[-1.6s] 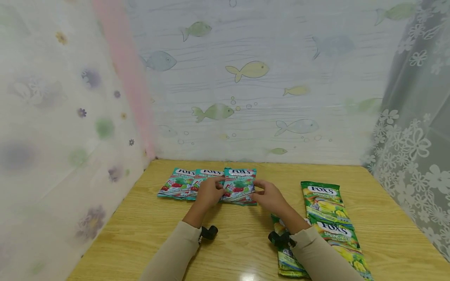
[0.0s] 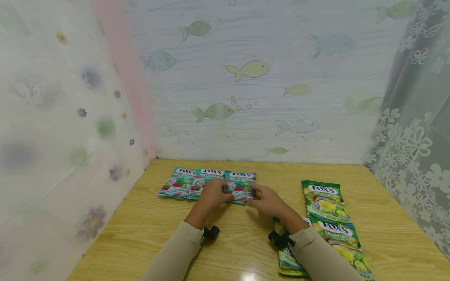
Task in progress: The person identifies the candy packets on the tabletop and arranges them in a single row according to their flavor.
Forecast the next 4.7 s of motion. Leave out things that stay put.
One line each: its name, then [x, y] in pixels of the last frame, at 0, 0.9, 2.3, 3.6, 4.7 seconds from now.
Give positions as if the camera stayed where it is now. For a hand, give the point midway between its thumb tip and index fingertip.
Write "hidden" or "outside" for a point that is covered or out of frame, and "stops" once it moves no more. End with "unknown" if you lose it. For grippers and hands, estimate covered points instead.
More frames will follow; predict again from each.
left hand: [231, 192] [230, 193] [230, 194] [252, 186] [300, 191]
right hand: [245, 192] [245, 195] [244, 196] [268, 182] [327, 176]

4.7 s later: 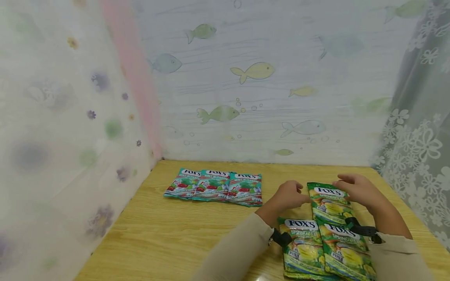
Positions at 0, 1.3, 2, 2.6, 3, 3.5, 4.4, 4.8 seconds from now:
green Fox's candy packet: [331, 203] [331, 204] [331, 201] [329, 194] [325, 189] [316, 184] [294, 177] [287, 180]
left hand: [305, 193] [312, 197] [317, 194] [314, 184] [310, 179] [299, 174] [277, 169] [271, 170]
right hand: [333, 178] [340, 202] [342, 196] [342, 187] [338, 183] [327, 178] [305, 173] [299, 175]

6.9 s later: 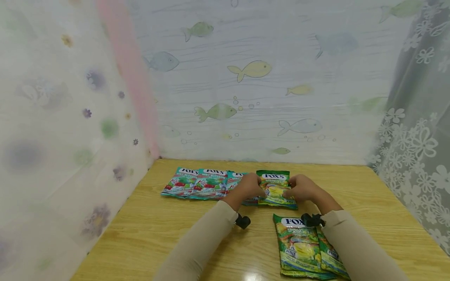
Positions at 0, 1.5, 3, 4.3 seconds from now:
left hand: [262, 192] [263, 191] [277, 219] [271, 215]
right hand: [283, 193] [282, 189] [295, 215] [303, 220]

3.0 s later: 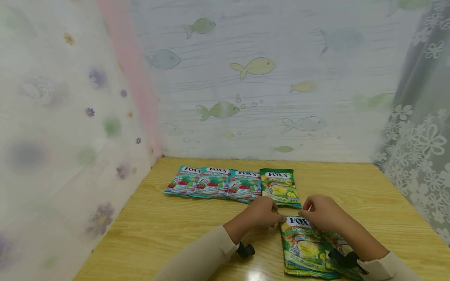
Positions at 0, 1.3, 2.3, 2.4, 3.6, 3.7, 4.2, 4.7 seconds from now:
green Fox's candy packet: [304, 245] [299, 241] [298, 240] [298, 239] [303, 218] [303, 214] [306, 197] [309, 182]
left hand: [280, 218] [275, 214] [276, 229] [277, 230] [280, 207] [281, 203] [285, 189] [288, 177]
right hand: [298, 214] [307, 219] [306, 225] [305, 226] [311, 202] [312, 198] [318, 187] [321, 175]

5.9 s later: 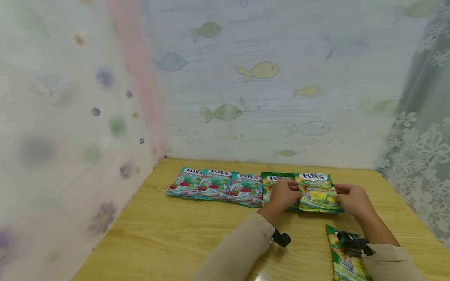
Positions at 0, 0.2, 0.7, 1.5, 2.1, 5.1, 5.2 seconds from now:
left hand: [299, 189] [298, 190] [299, 192] [302, 193] [301, 195] [334, 251] [334, 250]
right hand: [332, 190] [331, 192] [331, 195] [330, 197] [329, 198] [357, 231] [357, 231]

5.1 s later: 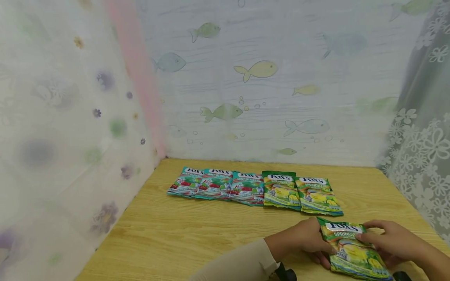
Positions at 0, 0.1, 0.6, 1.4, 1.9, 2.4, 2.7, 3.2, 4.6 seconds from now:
green Fox's candy packet: [354, 248] [353, 248] [354, 244] [355, 223] [358, 211] [357, 197] [356, 195] [353, 198] hidden
left hand: [336, 248] [336, 247] [331, 240] [331, 218] [335, 209] [340, 211] [342, 210] [342, 207] unknown
right hand: [359, 229] [358, 229] [362, 226] [365, 214] [370, 208] [373, 194] [371, 193] [368, 194] unknown

